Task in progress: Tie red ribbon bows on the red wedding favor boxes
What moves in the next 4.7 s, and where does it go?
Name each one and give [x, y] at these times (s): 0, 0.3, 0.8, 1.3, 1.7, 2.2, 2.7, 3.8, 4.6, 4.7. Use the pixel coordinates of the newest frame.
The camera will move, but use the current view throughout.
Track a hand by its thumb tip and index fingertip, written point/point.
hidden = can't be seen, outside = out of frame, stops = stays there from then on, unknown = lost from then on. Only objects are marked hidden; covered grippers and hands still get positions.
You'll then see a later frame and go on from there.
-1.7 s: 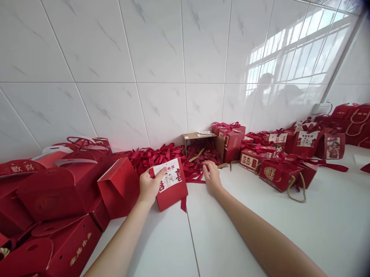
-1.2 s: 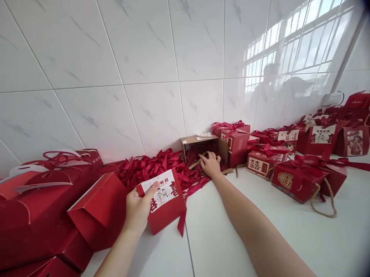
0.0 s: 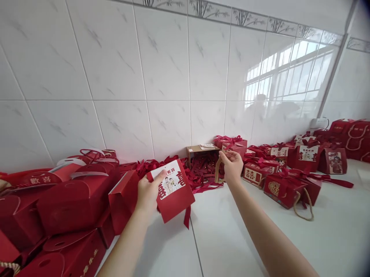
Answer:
red favor box with wedding couple picture: [172, 190] outside hidden hidden outside [118, 213] [121, 214] [79, 276] hidden hidden
gold handle strap: [217, 168] [201, 197] [193, 205] [189, 226] [202, 237] [210, 243] [211, 234] outside outside outside
left hand: [169, 172]/[166, 171] [184, 239]/[175, 233] unknown
right hand: [222, 151]/[224, 150] [199, 165]/[201, 159] [206, 203]/[198, 193] [193, 219]/[190, 219] [198, 191]/[187, 180] [213, 197]/[202, 193] [217, 219]/[210, 212] [221, 205]/[219, 207] [232, 237]/[219, 264] [227, 233]/[214, 260]

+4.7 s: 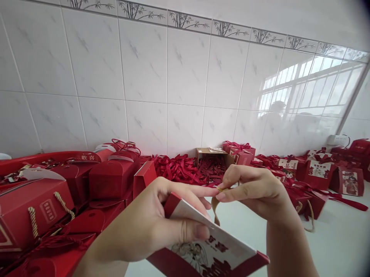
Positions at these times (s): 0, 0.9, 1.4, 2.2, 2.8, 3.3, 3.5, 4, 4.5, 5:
red favor box with wedding couple picture: [205, 250] [200, 236] [182, 196] [193, 188] [205, 198] [212, 185] [206, 185] [208, 184] stops
gold handle strap: [215, 210] [280, 211] [338, 211] [187, 236] [192, 221] [168, 163] [170, 160] [185, 191] [168, 194] [165, 187]
left hand: [212, 237]/[215, 229] [205, 216]/[208, 210] [188, 171]/[189, 169] [202, 182]/[208, 177] [174, 185]/[212, 180] [173, 165]/[191, 161] [164, 157]/[149, 144] [180, 172]/[188, 167] [193, 184]/[200, 185] [188, 183]/[199, 185]
right hand: [227, 197]/[219, 199] [219, 185]/[208, 189] [311, 185]/[329, 184] [213, 184]/[208, 189] [208, 180]/[217, 160] [213, 171]/[228, 174] [209, 188]/[223, 184] [203, 191]/[218, 190] [200, 193]/[216, 193] [199, 193]/[216, 193]

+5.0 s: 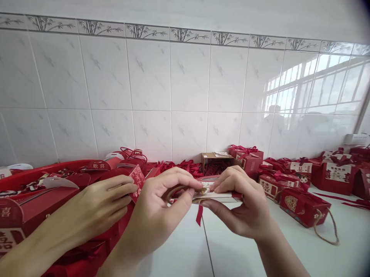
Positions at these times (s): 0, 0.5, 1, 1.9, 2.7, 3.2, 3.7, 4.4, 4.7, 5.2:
red favor box with wedding couple picture: [215, 192] [213, 194] [211, 196] [212, 188] [213, 188] [207, 211] [202, 202] [198, 200] [198, 201] [204, 206]
gold handle strap: [171, 194] [168, 196] [175, 193] [189, 200] [190, 203] [184, 202] [189, 177] [201, 223] [200, 222] [196, 204]
left hand: [194, 189]/[204, 192] [195, 189]/[201, 189] [196, 190]/[198, 180] [174, 177]/[200, 178] [206, 199]/[203, 187] [202, 200]/[196, 183] [202, 183]/[196, 170] [194, 205]/[202, 188] [196, 203]/[205, 197] [196, 200]/[199, 185]
right hand: [205, 200]/[222, 200] [201, 202]/[219, 201] [199, 201]/[213, 199] [213, 197]/[231, 205] [223, 200]/[240, 207] [210, 208]/[233, 202] [207, 187]/[222, 186] [212, 213]/[204, 201] [214, 216]/[210, 205] [213, 203]/[217, 198]

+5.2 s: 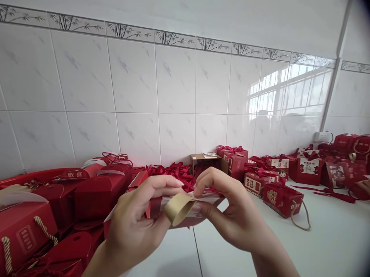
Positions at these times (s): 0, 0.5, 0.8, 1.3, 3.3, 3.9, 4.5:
red favor box with wedding couple picture: [188, 210] [187, 209] [190, 218] [192, 228] [281, 175] stops
gold handle strap: [177, 209] [177, 191] [171, 181] [171, 180] hidden hidden hidden
red floral favor box with gold characters: [110, 225] [110, 225] [110, 225] [110, 225] [110, 225] [138, 219] [178, 206]
left hand: [179, 205]/[180, 189] [184, 194]/[179, 181] [184, 188]/[173, 168] [180, 182]/[180, 180] [132, 179]/[121, 185] [145, 192]/[145, 170] [175, 174]/[174, 170]
right hand: [195, 206]/[197, 201] [194, 195]/[196, 195] [189, 194]/[194, 177] [185, 201]/[185, 189] [202, 207]/[188, 207] [183, 192]/[182, 177] [192, 176]/[194, 173]

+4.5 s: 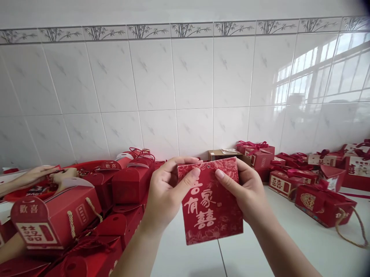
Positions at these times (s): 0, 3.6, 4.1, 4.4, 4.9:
red floral favor box with gold characters: [210, 202] hidden hidden hidden [193, 183]
red handle strap: hidden [249, 212] [259, 221] [269, 223] [260, 211]
right hand: [217, 171]/[217, 168] [240, 193]/[235, 191] [245, 208]/[243, 212] [255, 214]/[257, 215] [233, 182]/[234, 188]

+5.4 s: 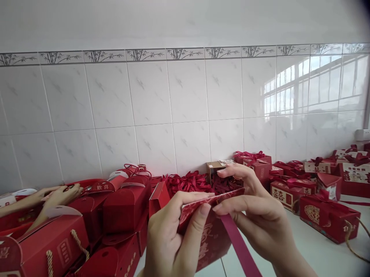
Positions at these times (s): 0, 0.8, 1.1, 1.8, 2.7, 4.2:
red floral favor box with gold characters: [207, 232] [219, 231] [212, 231] [223, 213] [216, 197] [213, 216]
red handle strap: [240, 246] [195, 176] [191, 195] [195, 207] [205, 236] [208, 200]
left hand: [206, 206]/[210, 199] [174, 190]/[171, 164] [178, 187]/[185, 184] [194, 200]/[200, 196] [203, 223]/[207, 203] [204, 199]/[189, 179]
right hand: [223, 204]/[215, 215] [204, 195]/[218, 198] [202, 209]/[217, 210] [210, 207]/[222, 216] [218, 214]/[227, 232] [213, 202]/[236, 214]

